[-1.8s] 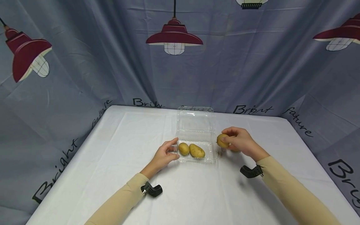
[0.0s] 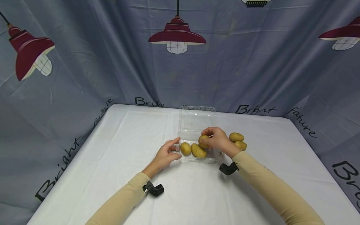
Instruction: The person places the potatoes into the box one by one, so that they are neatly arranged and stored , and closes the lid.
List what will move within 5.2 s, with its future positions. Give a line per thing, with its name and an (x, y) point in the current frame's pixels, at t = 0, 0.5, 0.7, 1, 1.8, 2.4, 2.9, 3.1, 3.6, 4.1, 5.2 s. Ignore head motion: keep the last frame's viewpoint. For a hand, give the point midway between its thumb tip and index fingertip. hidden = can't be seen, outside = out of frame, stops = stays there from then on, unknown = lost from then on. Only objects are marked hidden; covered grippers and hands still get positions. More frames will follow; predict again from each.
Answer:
right hand: (205, 138) (205, 138) (205, 138) (205, 137) (207, 137) (217, 130) (234, 127) (240, 127) (248, 135) (249, 142) (247, 143)

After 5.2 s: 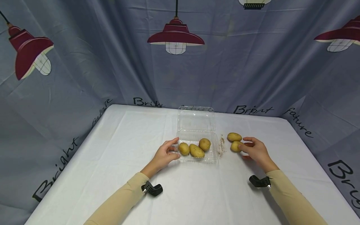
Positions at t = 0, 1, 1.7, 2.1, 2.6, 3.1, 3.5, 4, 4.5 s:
right hand: (245, 143) (242, 139) (242, 141) (245, 142) (244, 144) (243, 146) (241, 148) stops

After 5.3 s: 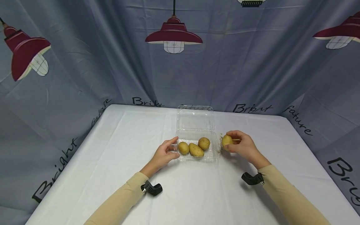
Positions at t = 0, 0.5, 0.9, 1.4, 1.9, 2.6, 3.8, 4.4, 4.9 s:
oval yellow potato: (227, 142) (221, 140) (217, 140) (211, 142) (209, 152) stops
right hand: (229, 141) (224, 139) (220, 139) (212, 141) (213, 143) (212, 142) (241, 126) (243, 130) (242, 132)

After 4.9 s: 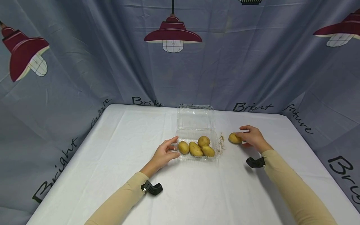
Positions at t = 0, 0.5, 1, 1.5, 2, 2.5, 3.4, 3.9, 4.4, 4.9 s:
oval yellow potato: (235, 138) (235, 139) (235, 139) (234, 139) (234, 140) (234, 140) (233, 138) (230, 133) (221, 128) (207, 128)
right hand: (242, 131) (239, 132) (237, 134) (237, 135) (236, 136) (236, 137) (235, 136) (232, 131) (223, 126) (209, 126)

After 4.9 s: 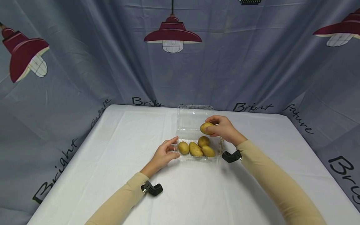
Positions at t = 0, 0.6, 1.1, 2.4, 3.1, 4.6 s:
oval yellow potato: (207, 128) (193, 132) (190, 134) (186, 139) stops
right hand: (209, 127) (194, 132) (191, 134) (192, 131) (203, 130) (236, 136)

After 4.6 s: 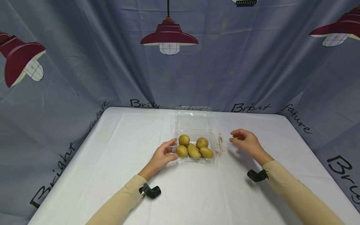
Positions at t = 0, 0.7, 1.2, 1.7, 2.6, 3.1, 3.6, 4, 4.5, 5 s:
left hand: (180, 148) (180, 148) (180, 148) (174, 140) (163, 121) (167, 115) (171, 105) (175, 107) (178, 106) (178, 104)
right hand: (234, 137) (236, 136) (236, 137) (235, 135) (235, 130) (229, 120) (218, 110) stops

